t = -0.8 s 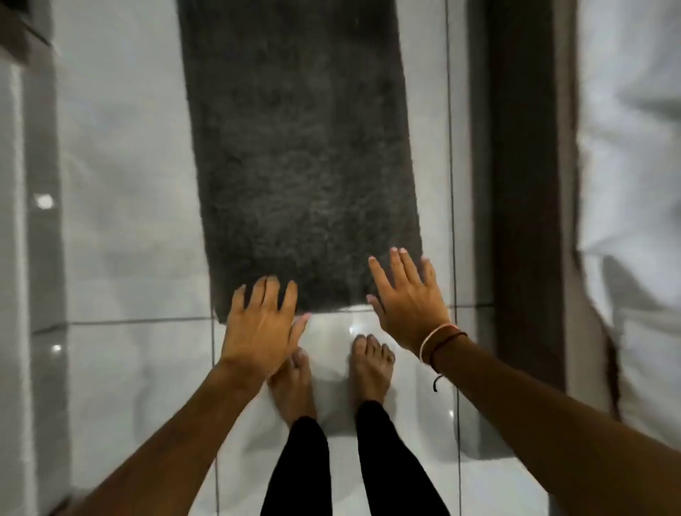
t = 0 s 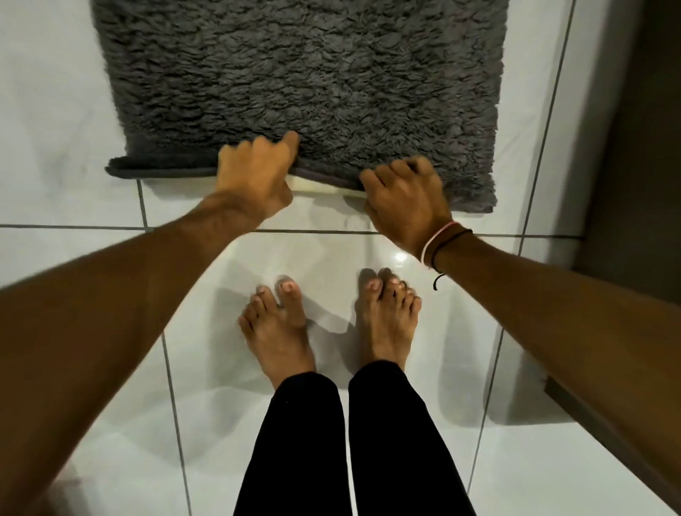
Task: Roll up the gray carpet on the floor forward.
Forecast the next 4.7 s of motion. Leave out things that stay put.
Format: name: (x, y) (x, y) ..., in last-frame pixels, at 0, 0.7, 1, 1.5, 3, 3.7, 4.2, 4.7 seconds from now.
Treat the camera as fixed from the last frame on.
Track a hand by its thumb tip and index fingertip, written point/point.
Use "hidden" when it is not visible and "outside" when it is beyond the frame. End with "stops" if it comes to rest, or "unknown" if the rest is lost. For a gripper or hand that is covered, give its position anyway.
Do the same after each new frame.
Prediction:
gray shaggy carpet with cream backing: (306, 90) (304, 86) (308, 95) (312, 88) (303, 33) (299, 6) (304, 18) outside
left hand: (270, 177)/(279, 142) (245, 179)/(270, 117) (257, 187)/(278, 128) (278, 155)/(261, 56) (254, 155)/(282, 96) (254, 164)/(278, 72) (243, 112)/(250, 4) (234, 35)/outside
right hand: (368, 190)/(376, 184) (370, 159)/(367, 133) (375, 169)/(369, 148) (344, 123)/(375, 69) (367, 164)/(370, 110) (379, 150)/(378, 73) (335, 101)/(381, 22) (336, 47)/outside

